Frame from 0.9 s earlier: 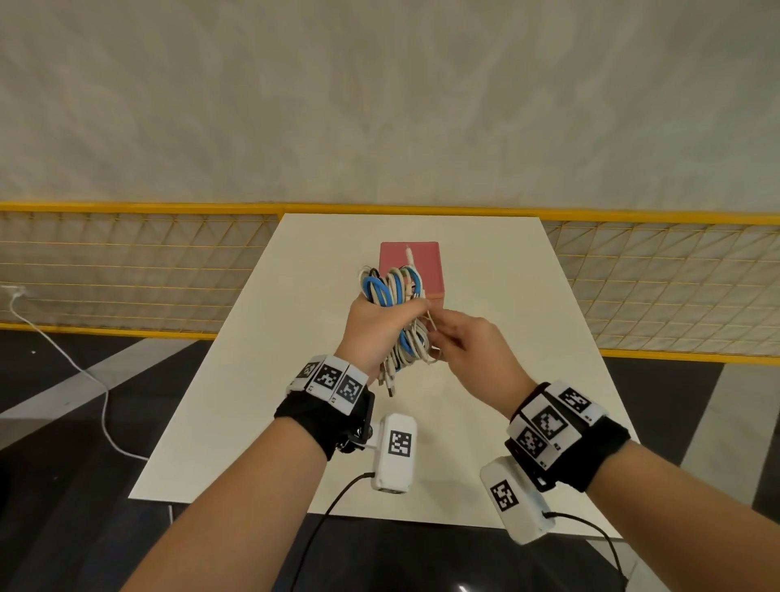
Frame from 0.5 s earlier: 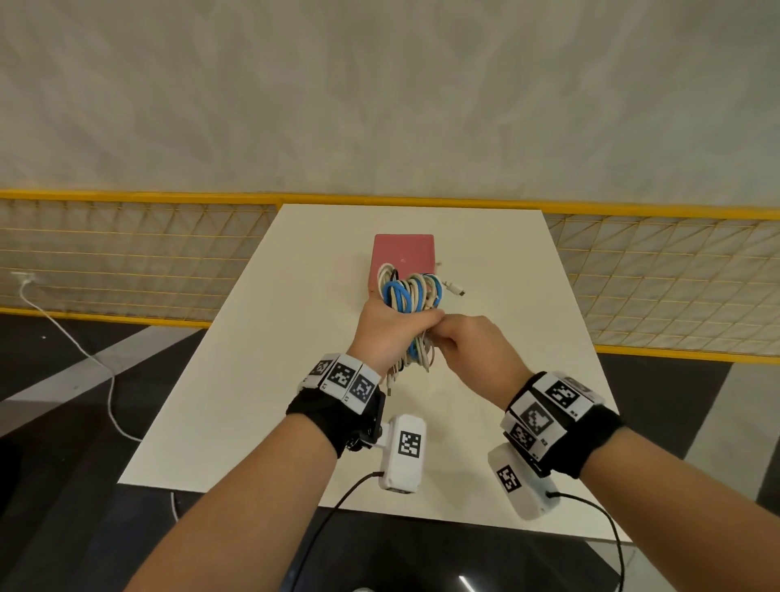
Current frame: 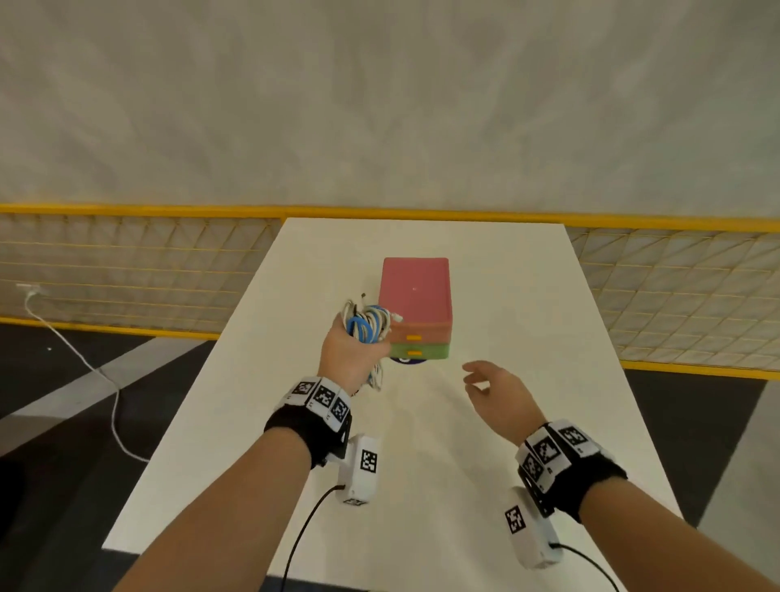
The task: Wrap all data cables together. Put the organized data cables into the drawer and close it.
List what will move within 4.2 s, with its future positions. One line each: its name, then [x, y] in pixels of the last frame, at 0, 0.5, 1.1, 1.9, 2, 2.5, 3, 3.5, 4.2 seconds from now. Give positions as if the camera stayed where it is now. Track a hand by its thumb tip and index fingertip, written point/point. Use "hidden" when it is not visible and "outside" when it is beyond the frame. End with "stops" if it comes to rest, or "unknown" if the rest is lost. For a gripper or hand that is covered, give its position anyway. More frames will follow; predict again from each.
bundle of white and blue data cables: [367, 332] [384, 324] [384, 326] [405, 345] [407, 348] [419, 358] stops
green drawer with yellow handle: [419, 350] [417, 342] [392, 356] [426, 309] stops
left hand: [390, 341]/[358, 312] [385, 346]/[382, 313] [387, 350]/[385, 316] [422, 362]/[420, 372] [421, 360]/[416, 365] [420, 382]/[394, 351] [427, 385]/[392, 340] [435, 371]/[417, 337] [425, 385]/[427, 366]
right hand: [469, 386]/[462, 369] [418, 353]/[438, 344] [441, 366]/[446, 353] [429, 401]/[432, 349] [423, 398]/[430, 347] [432, 399]/[430, 346] [431, 402]/[427, 346] [432, 398]/[430, 349] [432, 388]/[430, 385]

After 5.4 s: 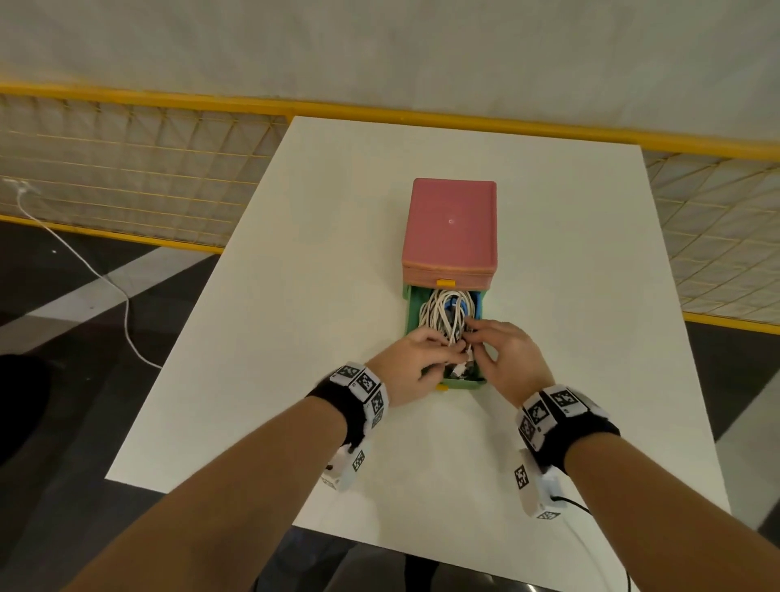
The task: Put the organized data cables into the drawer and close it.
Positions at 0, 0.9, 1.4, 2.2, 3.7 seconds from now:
bundle of white and blue data cables: [447, 323] [449, 316] [445, 310] [447, 301] [440, 294]
green drawer with yellow handle: [445, 341] [445, 341] [443, 316] [445, 311] [430, 307]
left hand: [443, 364]/[465, 352] [448, 326]/[448, 307] [451, 341]/[438, 307] [404, 322]/[426, 295] [425, 246]/[471, 245]
right hand: [475, 346]/[464, 336] [448, 365]/[463, 353] [458, 342]/[458, 311] [455, 335]/[471, 296] [435, 283]/[491, 257]

